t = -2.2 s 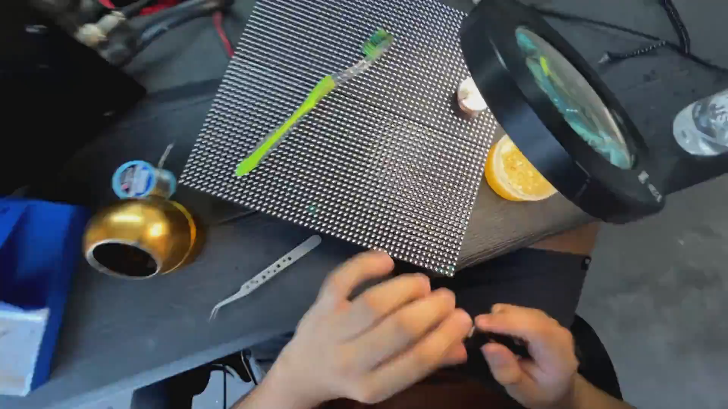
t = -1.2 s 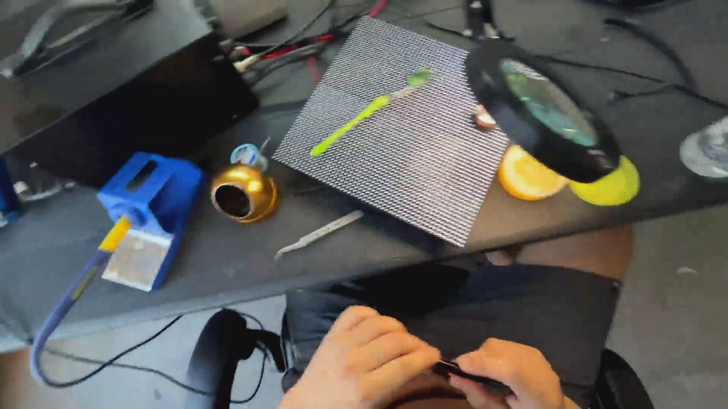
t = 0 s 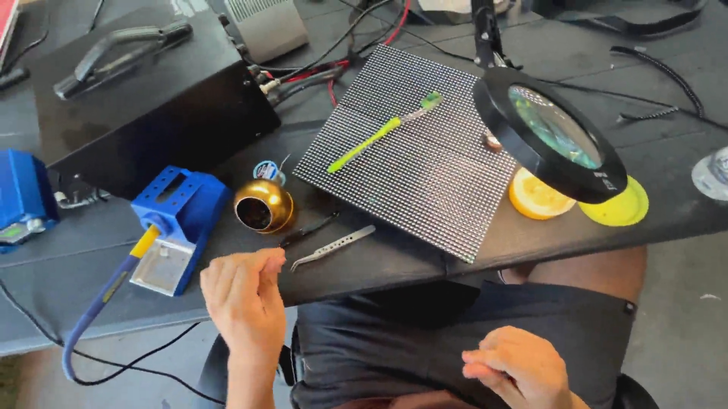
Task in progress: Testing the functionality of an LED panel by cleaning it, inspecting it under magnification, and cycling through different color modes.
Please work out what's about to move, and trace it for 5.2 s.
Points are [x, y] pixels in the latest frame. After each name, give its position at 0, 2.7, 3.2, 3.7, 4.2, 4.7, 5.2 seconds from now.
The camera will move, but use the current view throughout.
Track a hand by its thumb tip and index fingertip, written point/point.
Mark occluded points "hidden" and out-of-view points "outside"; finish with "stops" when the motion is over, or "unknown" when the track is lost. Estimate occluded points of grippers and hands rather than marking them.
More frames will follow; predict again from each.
yellow and blue soldering iron: [136, 254] hidden hidden [548, 357] [520, 332] [490, 328] [475, 327]

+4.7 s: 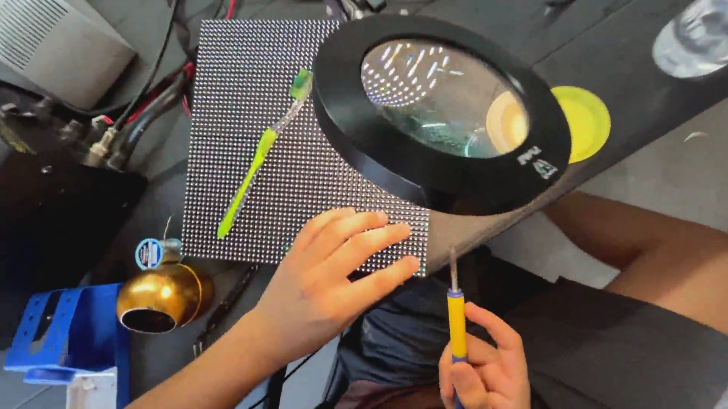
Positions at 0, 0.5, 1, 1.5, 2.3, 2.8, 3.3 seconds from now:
yellow and blue soldering iron: [458, 350] [444, 343] [428, 342] [423, 340] stops
right hand: [458, 360]/[466, 305] [444, 348]/[451, 305] [427, 349]/[438, 307] [424, 346]/[433, 305] [422, 345]/[428, 304] [419, 346]/[429, 306] [412, 347]/[427, 307]

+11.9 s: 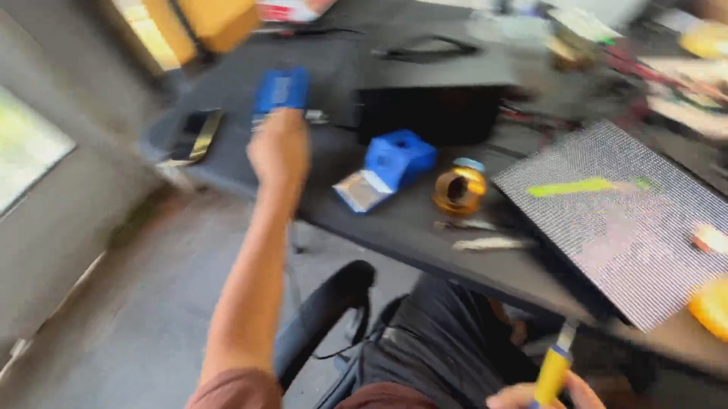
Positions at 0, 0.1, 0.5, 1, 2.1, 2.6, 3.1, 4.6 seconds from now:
yellow and blue soldering iron: hidden hidden [594, 408] outside [642, 379] [619, 371] stops
left hand: [290, 118]/[291, 122] [302, 116]/[303, 130] [310, 114]/[313, 137] [563, 255]/[573, 244] [694, 305]/[694, 315] [685, 295]/[689, 307] [690, 295]/[692, 305] [694, 295]/[698, 305]

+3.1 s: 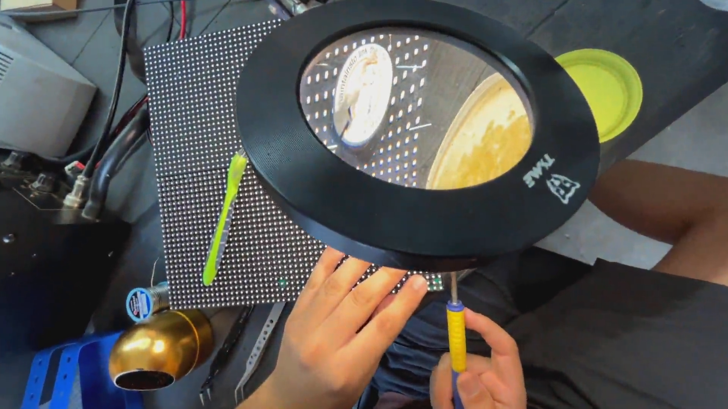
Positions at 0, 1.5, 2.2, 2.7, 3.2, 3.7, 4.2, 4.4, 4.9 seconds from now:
right hand: [460, 369]/[458, 312] [461, 375]/[454, 315] [459, 378]/[455, 318] [451, 380]/[457, 321] [450, 384]/[468, 327] [477, 380]/[476, 309] [466, 380]/[460, 317] [464, 379]/[459, 314] [461, 375]/[456, 315]

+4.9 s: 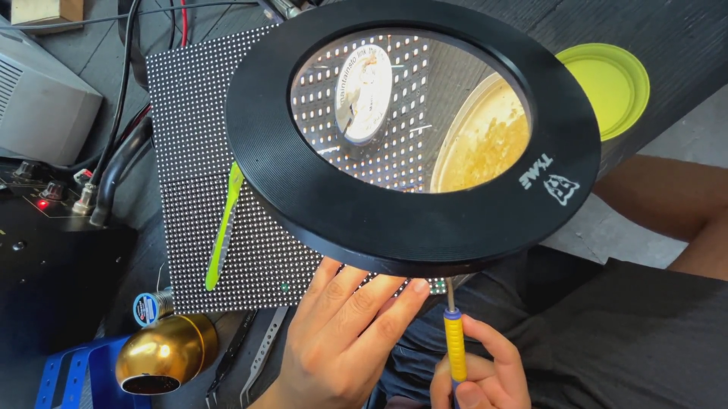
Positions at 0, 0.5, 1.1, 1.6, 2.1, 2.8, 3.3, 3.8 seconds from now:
right hand: [463, 380]/[459, 318] [449, 386]/[458, 324] [435, 397]/[456, 332] [469, 386]/[466, 321] [474, 387]/[465, 315] [467, 388]/[462, 321] [458, 386]/[459, 322] [459, 391]/[473, 335]

